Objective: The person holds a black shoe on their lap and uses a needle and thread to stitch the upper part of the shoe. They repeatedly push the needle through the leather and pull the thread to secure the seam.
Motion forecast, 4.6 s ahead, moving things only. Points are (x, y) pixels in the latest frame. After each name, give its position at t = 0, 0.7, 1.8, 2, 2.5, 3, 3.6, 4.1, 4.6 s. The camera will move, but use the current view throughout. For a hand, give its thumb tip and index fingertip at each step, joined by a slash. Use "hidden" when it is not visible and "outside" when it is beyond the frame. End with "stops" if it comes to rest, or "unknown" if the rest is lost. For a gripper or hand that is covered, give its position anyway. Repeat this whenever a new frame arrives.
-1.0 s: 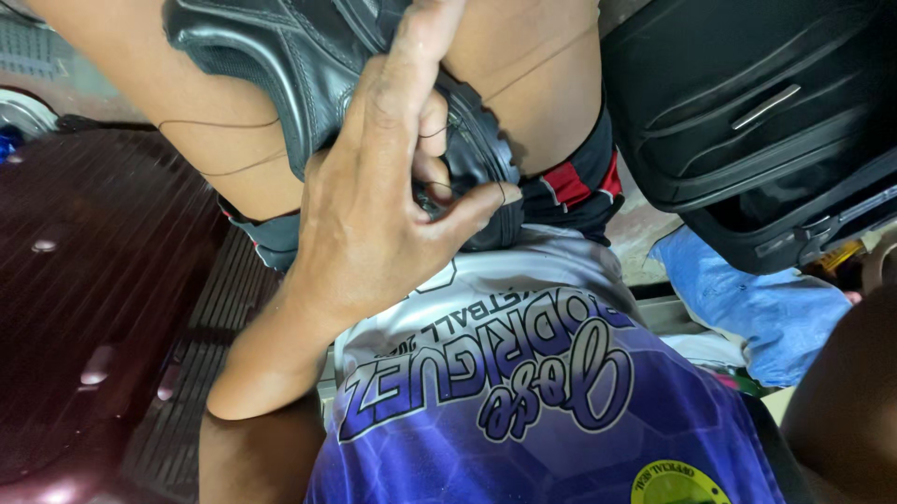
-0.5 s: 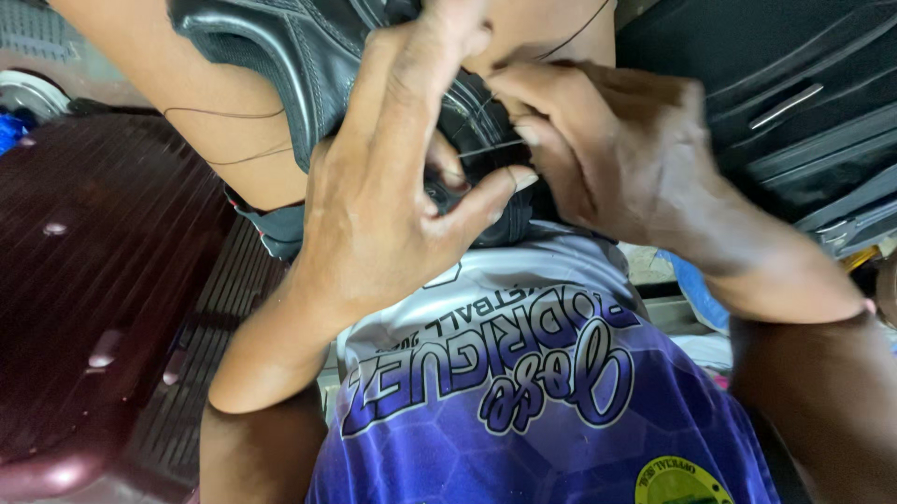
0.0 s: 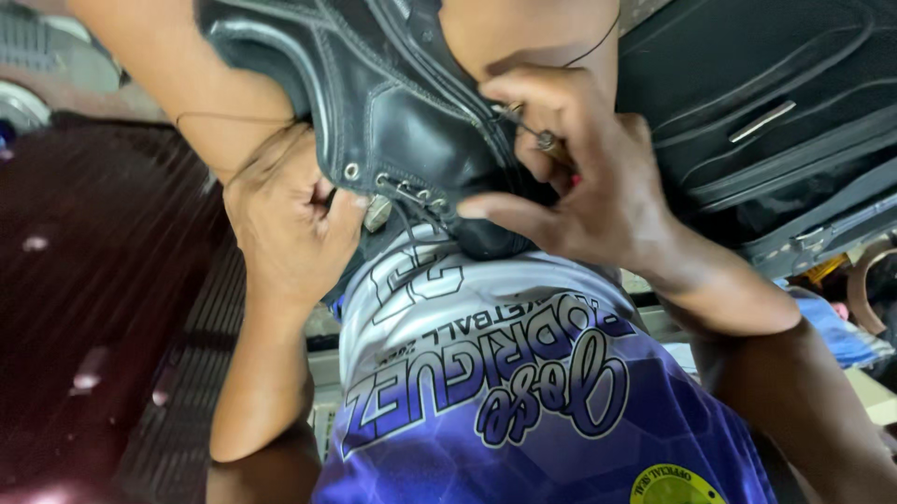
black leather shoe: (392, 112) (401, 119) (410, 122) (400, 118) (396, 122) (394, 105) (394, 86) (396, 91) (367, 125)
stitching awl needle: (541, 137) (543, 142) (541, 123) (553, 126) (669, 56) (495, 86) (542, 103) (571, 114) (468, 171)
black sewing thread: (589, 49) (591, 51) (529, 67) (525, 110) (553, 112) (564, 24) (581, 41) (591, 51) (522, 88)
left hand: (354, 175)/(336, 181) (362, 189)/(326, 156) (347, 177)/(319, 151) (392, 183)/(355, 133) (360, 194)/(361, 147) (367, 147)/(342, 120) (365, 180)/(350, 140) (406, 137)/(408, 114) (377, 165)/(367, 156)
right hand: (478, 210)/(517, 94) (487, 204)/(533, 70) (475, 203)/(521, 97) (499, 200)/(536, 107) (618, 86)/(605, 105) (447, 100)/(491, 136) (531, 26)/(523, 67) (580, 135)/(574, 96) (499, 177)/(472, 152)

